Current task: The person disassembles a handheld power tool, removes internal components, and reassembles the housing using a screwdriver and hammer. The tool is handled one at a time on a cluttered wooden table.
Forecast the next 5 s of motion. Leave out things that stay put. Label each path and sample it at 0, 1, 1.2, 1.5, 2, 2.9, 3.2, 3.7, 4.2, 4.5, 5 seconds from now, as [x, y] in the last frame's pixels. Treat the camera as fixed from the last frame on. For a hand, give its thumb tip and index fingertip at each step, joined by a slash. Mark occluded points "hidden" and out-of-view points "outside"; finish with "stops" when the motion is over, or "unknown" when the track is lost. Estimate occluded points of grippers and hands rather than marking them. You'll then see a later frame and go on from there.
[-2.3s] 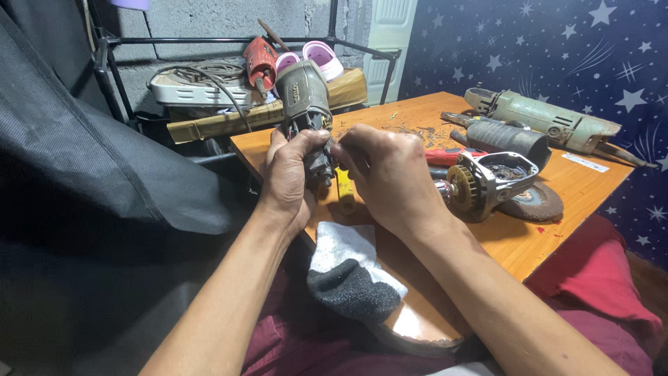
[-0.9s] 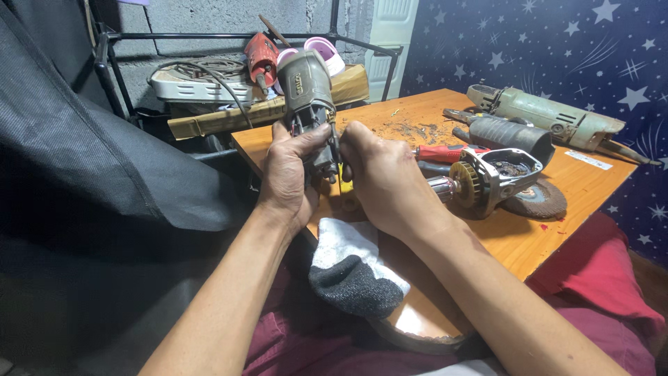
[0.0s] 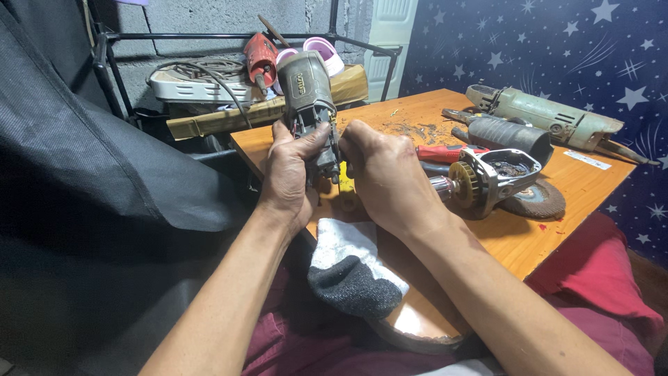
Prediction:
left hand: [322, 123]/[313, 113] [326, 136]/[304, 121] [324, 131]/[301, 116] [313, 123]/[303, 109] stops
right hand: [346, 145]/[346, 146] [340, 140]/[348, 140] [338, 151]/[338, 144] [344, 145]/[342, 144] [348, 147]/[347, 140] [353, 144]/[348, 139] [351, 143]/[348, 134] [352, 141]/[350, 135] [351, 142]/[348, 132] [348, 146]/[345, 138] [353, 146]/[342, 140]

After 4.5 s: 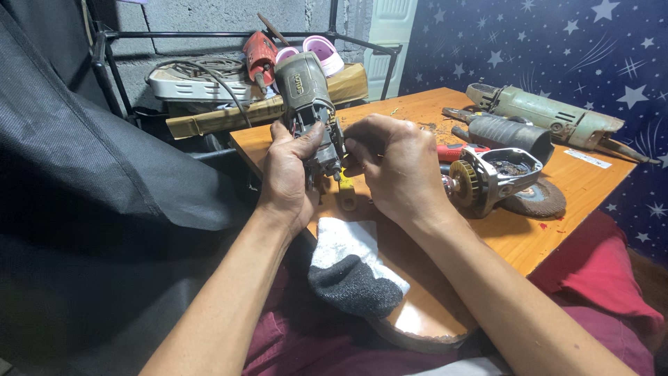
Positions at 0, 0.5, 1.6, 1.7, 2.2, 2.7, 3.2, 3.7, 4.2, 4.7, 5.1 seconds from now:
grey grinder motor housing: [307, 104] [308, 104] [307, 107] [307, 108] [311, 109] [309, 110] [311, 116] [310, 113] [313, 114] [313, 119] [317, 129]
left hand: [317, 123]/[310, 113] [315, 124]/[312, 111] [314, 119]/[310, 122] [314, 119]/[309, 124] [328, 131]/[311, 124] [329, 139]/[312, 124] [328, 133]/[321, 126] [319, 136]/[315, 123] [315, 133]/[315, 127] [299, 128]/[324, 124] [308, 132]/[326, 130]
right hand: [349, 144]/[346, 136] [353, 143]/[342, 137] [351, 140]/[350, 132] [348, 137]/[350, 130] [346, 141]/[342, 139] [343, 147]/[347, 150] [345, 147]/[348, 144] [347, 148]/[348, 140] [348, 148]/[347, 140] [351, 140]/[356, 136] [343, 152]/[342, 141]

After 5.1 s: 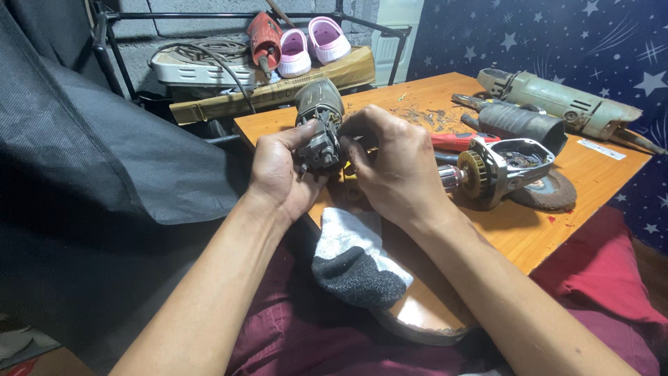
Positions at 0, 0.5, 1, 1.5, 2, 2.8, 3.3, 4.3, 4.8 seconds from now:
left hand: [309, 120]/[328, 118] [300, 122]/[324, 123] [294, 127]/[315, 128] [296, 128]/[316, 124] [299, 132]/[320, 131] [313, 122]/[321, 126] stops
right hand: [345, 142]/[344, 131] [331, 149]/[335, 138] [325, 143]/[330, 137] [327, 146]/[334, 140] [330, 148]/[330, 137] [327, 151]/[327, 132] [339, 147]/[336, 136] [347, 152]/[344, 138] [341, 164]/[341, 137]

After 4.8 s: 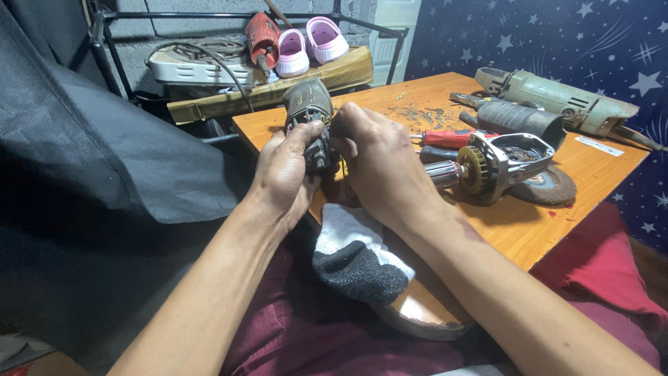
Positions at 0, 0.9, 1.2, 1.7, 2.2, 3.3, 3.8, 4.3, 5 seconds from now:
grey grinder motor housing: [310, 116] [313, 118] [312, 120] [313, 118] [310, 117] [304, 108] [297, 109] [286, 103] [279, 103]
red-handled screwdriver: [429, 138] [429, 138] [429, 138] [429, 138] hidden [397, 93] [349, 103] [365, 113] [364, 119]
left hand: [316, 124]/[324, 123] [319, 126]/[324, 124] [320, 126]/[323, 124] [319, 128]/[323, 126] [318, 123]/[319, 125] [304, 111]/[313, 121] [304, 87]/[311, 112] [291, 99]/[294, 107] [272, 98]/[287, 109]
right hand: [342, 164]/[342, 138] [338, 142]/[327, 130] [343, 148]/[339, 134] [343, 144]/[342, 139] [399, 122]/[388, 125] [412, 91]/[411, 95] [352, 103]/[350, 99] [366, 122]/[372, 124] [374, 134]/[360, 81]

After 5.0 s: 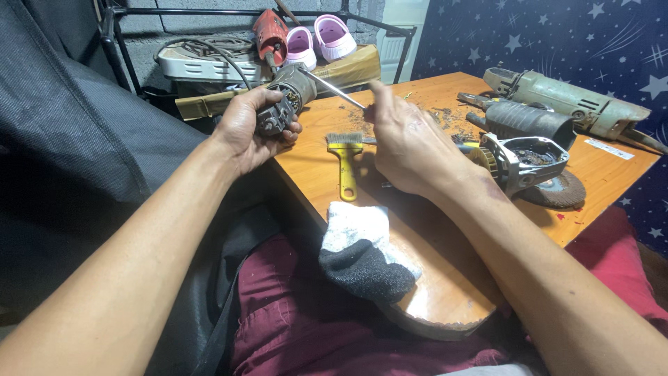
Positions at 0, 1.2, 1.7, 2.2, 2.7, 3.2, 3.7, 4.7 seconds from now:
red-handled screwdriver: [372, 113] [374, 114] [374, 113] [372, 113] [374, 113] [371, 129] [369, 128] [365, 119]
right hand: [380, 129]/[367, 75] [386, 126]/[370, 110] [389, 123]/[371, 108] [387, 126]/[370, 109] [389, 119]/[371, 107] [380, 146]/[392, 118] [373, 153]/[387, 122] [375, 127]/[384, 111]

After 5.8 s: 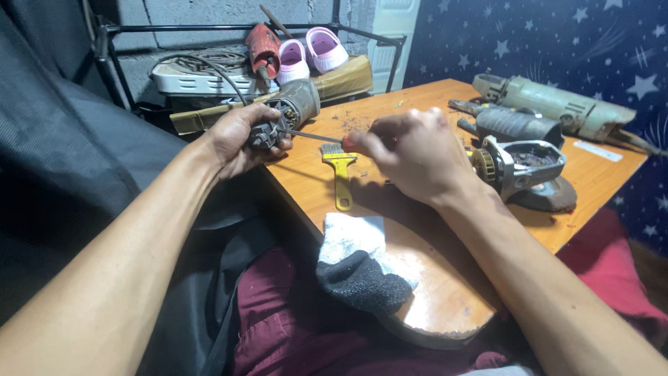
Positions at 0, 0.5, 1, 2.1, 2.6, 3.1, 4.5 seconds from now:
right hand: [355, 142]/[367, 141] [350, 153]/[362, 147] [354, 156]/[362, 147] [354, 160]/[361, 149] [352, 155]/[365, 156] [349, 159]/[360, 155] [355, 159]/[359, 150]

